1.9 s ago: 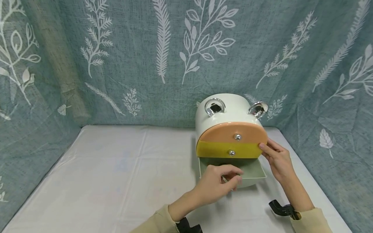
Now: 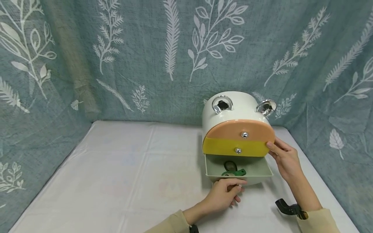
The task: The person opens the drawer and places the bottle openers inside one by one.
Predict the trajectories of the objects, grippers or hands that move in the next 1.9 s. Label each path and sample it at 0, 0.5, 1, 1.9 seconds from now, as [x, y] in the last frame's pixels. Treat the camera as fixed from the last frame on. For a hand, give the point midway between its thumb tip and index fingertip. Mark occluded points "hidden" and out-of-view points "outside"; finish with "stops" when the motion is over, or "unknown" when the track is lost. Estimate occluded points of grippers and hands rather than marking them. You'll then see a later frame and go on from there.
pale green drawer: [239, 170] [239, 169] [238, 168] [235, 162]
left hand: [236, 183] [236, 183] [235, 181] [229, 165]

